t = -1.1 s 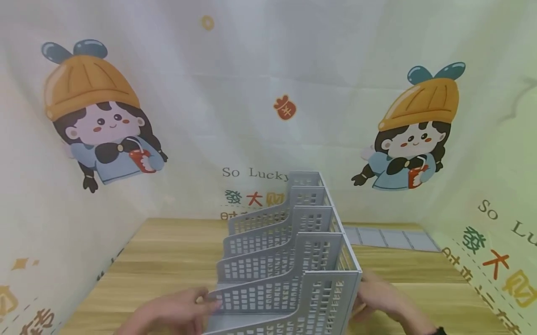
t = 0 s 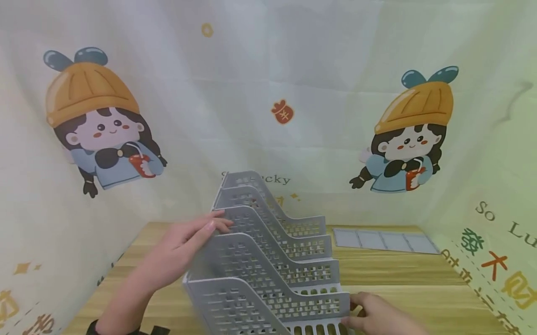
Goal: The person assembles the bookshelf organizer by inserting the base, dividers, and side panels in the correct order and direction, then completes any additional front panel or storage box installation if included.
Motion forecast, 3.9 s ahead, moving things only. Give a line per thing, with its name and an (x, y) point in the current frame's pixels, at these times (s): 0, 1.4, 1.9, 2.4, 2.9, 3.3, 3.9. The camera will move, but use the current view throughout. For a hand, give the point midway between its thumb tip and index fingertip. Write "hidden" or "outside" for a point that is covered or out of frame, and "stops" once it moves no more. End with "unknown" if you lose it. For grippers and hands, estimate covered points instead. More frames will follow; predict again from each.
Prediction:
long gray front panel: (385, 241) (385, 241) (385, 241) (385, 241) (396, 260) (406, 276) (401, 284)
left hand: (223, 225) (251, 181) (257, 183) (258, 186) stops
right hand: (330, 303) (315, 299) (318, 293) (345, 244) unknown

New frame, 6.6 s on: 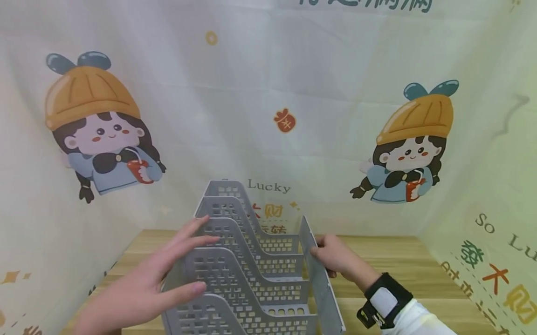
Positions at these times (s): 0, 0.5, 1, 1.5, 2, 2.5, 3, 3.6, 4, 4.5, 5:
long gray front panel: (319, 276) (317, 273) (318, 273) (319, 273) (317, 275) (317, 275) (319, 276) (318, 278) (314, 279) (316, 284) (312, 294)
right hand: (301, 246) (299, 242) (299, 242) (298, 242) (298, 246) (298, 248) (299, 249) (300, 242) (297, 234) (290, 230) (287, 241)

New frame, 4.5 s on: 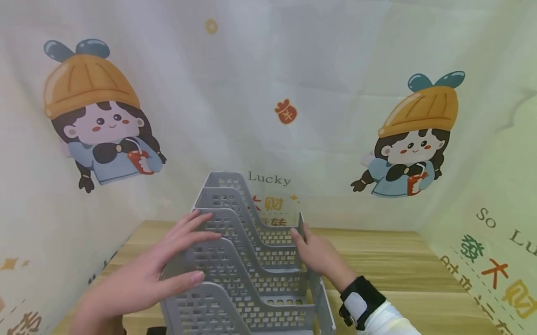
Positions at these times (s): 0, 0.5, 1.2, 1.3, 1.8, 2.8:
gray plastic file organizer: (238, 269) (241, 269) (250, 263) (255, 263) (280, 253) (292, 245)
long gray front panel: (315, 276) (311, 286) (320, 284) (325, 286) (327, 310) (292, 306)
left hand: (211, 250) (212, 250) (219, 229) (216, 222) (207, 192) (236, 252)
right hand: (290, 223) (287, 234) (296, 239) (298, 245) (304, 283) (283, 278)

